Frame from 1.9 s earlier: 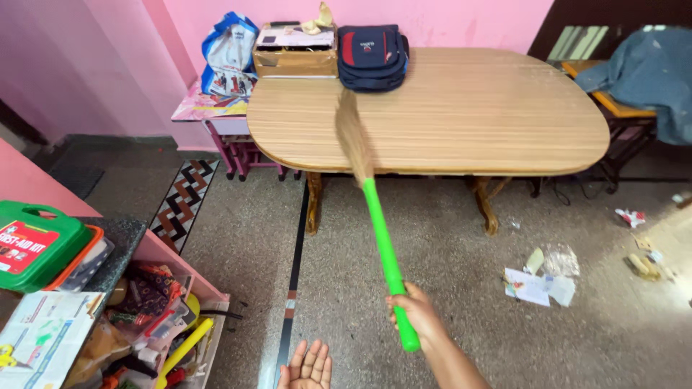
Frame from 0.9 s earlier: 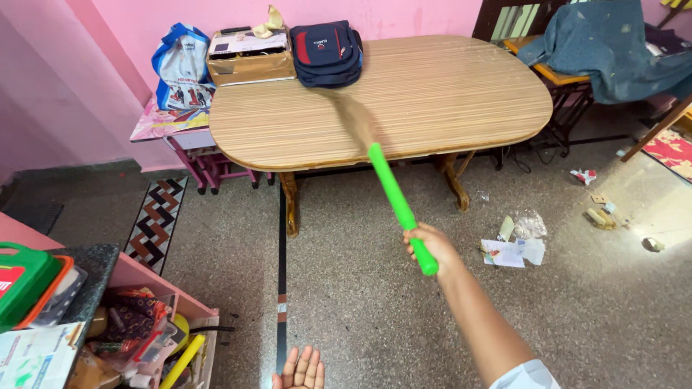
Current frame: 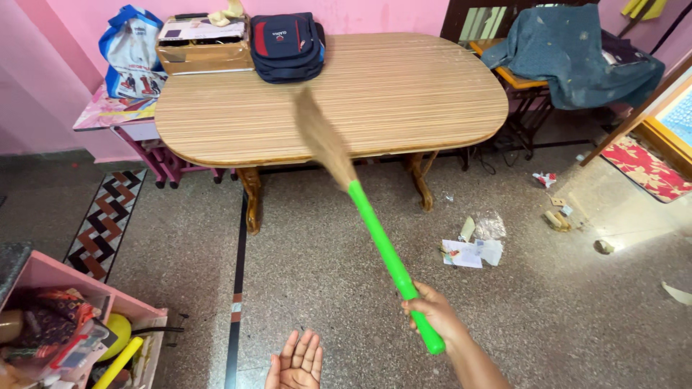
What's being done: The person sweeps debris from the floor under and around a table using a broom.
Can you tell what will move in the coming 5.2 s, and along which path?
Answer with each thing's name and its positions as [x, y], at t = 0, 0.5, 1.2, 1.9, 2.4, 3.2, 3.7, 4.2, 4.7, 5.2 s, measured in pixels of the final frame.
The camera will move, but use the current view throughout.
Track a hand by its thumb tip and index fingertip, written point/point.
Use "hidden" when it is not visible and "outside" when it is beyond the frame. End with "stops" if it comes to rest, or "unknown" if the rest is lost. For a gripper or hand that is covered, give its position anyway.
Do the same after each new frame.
grass broom with green handle: [368, 214] [413, 204] [355, 250] [502, 249] [526, 239] [455, 194] [406, 175] [388, 140] [387, 153] [403, 127]
left hand: [272, 354]/[296, 333] [285, 358]/[308, 337] [264, 372]/[289, 352] [292, 369]/[319, 352] [354, 349]/[379, 332] [348, 301]/[370, 285] [326, 255]/[348, 242] [304, 252]/[325, 242] [308, 253]/[330, 241] [316, 242]/[335, 230]
right hand: [406, 306]/[406, 283] [427, 303]/[432, 271] [412, 361]/[411, 324] [532, 348]/[526, 327] [543, 349]/[550, 313] [491, 274]/[483, 254] [450, 261]/[449, 232] [411, 202]/[413, 184] [416, 228]/[419, 201] [413, 192]/[421, 171]

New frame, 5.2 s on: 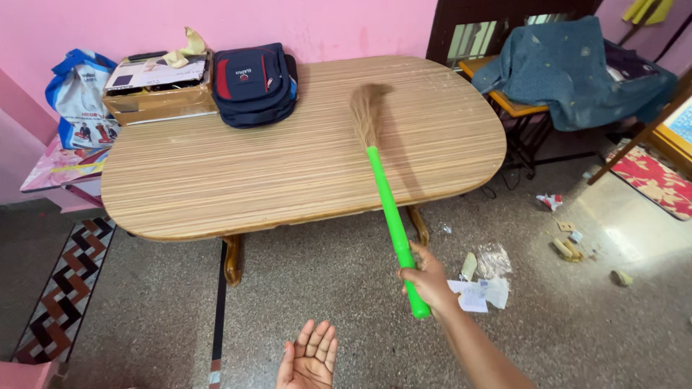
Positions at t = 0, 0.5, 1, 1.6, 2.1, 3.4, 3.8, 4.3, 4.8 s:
grass broom with green handle: [385, 192] [372, 165] [374, 154] [385, 145] [364, 158] [406, 166] [382, 150] [370, 144] [387, 131]
left hand: [288, 344]/[311, 325] [308, 316]/[328, 296] [324, 298]/[342, 281] [329, 295]/[346, 278] [332, 291]/[350, 274] [326, 300]/[346, 285] [306, 294]/[328, 278] [283, 283]/[304, 269] [283, 279]/[305, 267]
right hand: [401, 275]/[410, 244] [429, 225]/[424, 197] [412, 221]/[409, 196] [410, 205]/[409, 192] [410, 219]/[404, 202] [402, 237]/[402, 230] [379, 233]/[383, 225] [382, 211]/[382, 206] [385, 199]/[389, 190]

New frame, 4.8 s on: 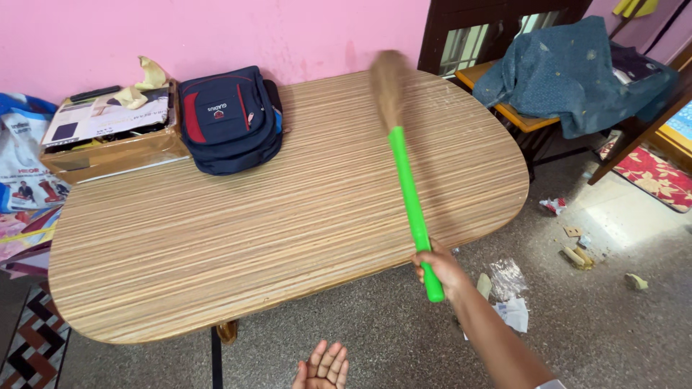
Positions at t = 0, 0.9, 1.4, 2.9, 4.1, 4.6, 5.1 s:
grass broom with green handle: [405, 173] [433, 194] [394, 206] [466, 293] [481, 371] outside outside
left hand: [300, 361]/[324, 343] [298, 353]/[324, 335] [296, 351]/[326, 325] outside outside outside outside
right hand: [412, 257]/[414, 241] [407, 257]/[410, 249] [405, 294]/[405, 279] outside outside outside outside

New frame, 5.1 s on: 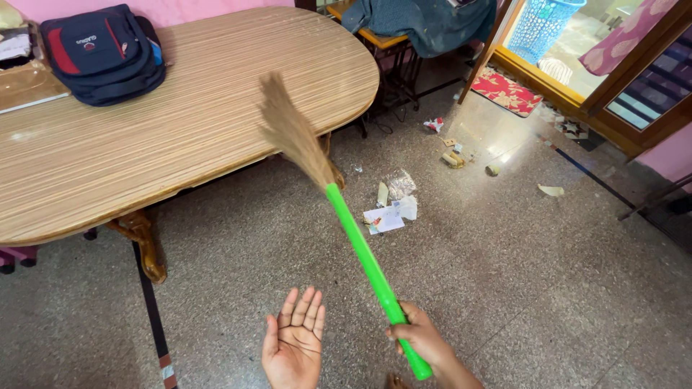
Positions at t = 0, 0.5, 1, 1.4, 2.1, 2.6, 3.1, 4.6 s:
grass broom with green handle: [348, 223] [417, 187] [382, 160] [389, 132] [304, 104] [356, 79] [342, 89] [438, 217]
left hand: [268, 315]/[296, 288] [315, 282]/[338, 259] [330, 254]/[351, 232] [309, 219]/[331, 201] [266, 199]/[288, 186] [259, 195]/[281, 183] [269, 195]/[290, 185] [356, 274]/[379, 258]
right hand: [389, 333]/[384, 310] [426, 270]/[424, 251] [421, 239]/[415, 222] [397, 205]/[396, 195] [339, 174]/[341, 158] [362, 148]/[372, 133] [359, 160]/[365, 144] [462, 296]/[460, 274]

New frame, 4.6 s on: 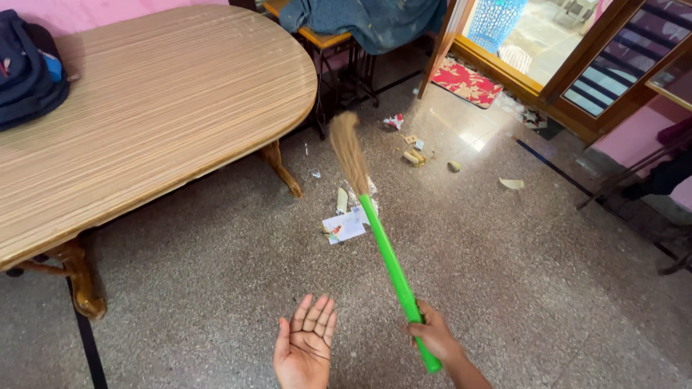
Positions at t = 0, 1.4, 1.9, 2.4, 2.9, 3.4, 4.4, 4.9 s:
grass broom with green handle: [383, 240] outside [345, 344] [374, 327] outside outside [434, 340] [373, 323]
left hand: [281, 321]/[309, 299] outside outside outside outside outside outside outside/[386, 382]
right hand: [407, 327]/[407, 300] outside outside outside outside outside outside [441, 372]/[431, 348]

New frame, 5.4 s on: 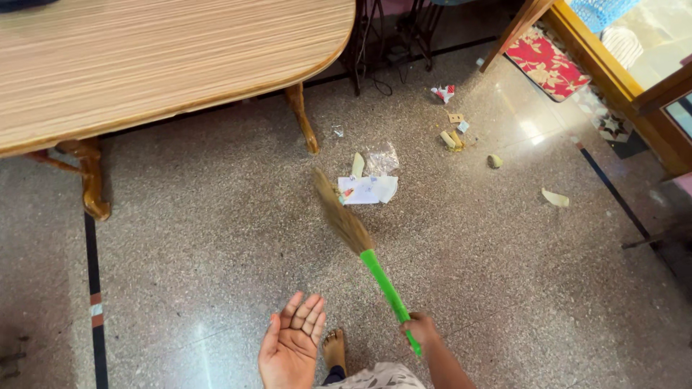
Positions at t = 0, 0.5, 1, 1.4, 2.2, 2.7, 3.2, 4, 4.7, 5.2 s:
grass broom with green handle: [370, 260] [416, 216] [486, 181] [510, 171] [406, 228] [279, 262] [299, 198] [327, 234] [284, 266] [329, 254]
white printed paper card: [359, 190] [407, 167] [463, 158] [454, 165] stops
crumpled white paper receipt: [386, 189] [428, 170] [477, 161] [478, 168] stops
clear crinkled plastic wrapper: [381, 160] [407, 137] [439, 116] [476, 106] [459, 113] stops
pale melon rind: [358, 165] [384, 147] [432, 133] [443, 134] [464, 136] stops
red and white crumpled wrapper: [443, 94] [443, 94] [443, 94] [488, 76] [444, 95] stops
small tan cardboard piece: [455, 118] [455, 118] [478, 101] hidden hidden hidden hidden hidden hidden hidden
small pale blue packet: [463, 126] [463, 126] [463, 126] [486, 127] stops
left hand: [273, 316]/[299, 295] [325, 266]/[349, 250] [399, 240]/[419, 225] [407, 246]/[426, 233] [290, 327]/[317, 303] [219, 365]/[243, 334] [199, 319]/[222, 291] [194, 304]/[221, 282] [157, 340]/[189, 317] [165, 340]/[199, 320]
right hand: [399, 327]/[398, 317] [438, 270]/[435, 267] [506, 223]/[502, 224] [527, 232]/[520, 227] [423, 317]/[421, 301] [334, 317]/[330, 296] [323, 242]/[323, 243] [327, 300]/[333, 289] [318, 330]/[319, 319] [325, 324]/[331, 314]

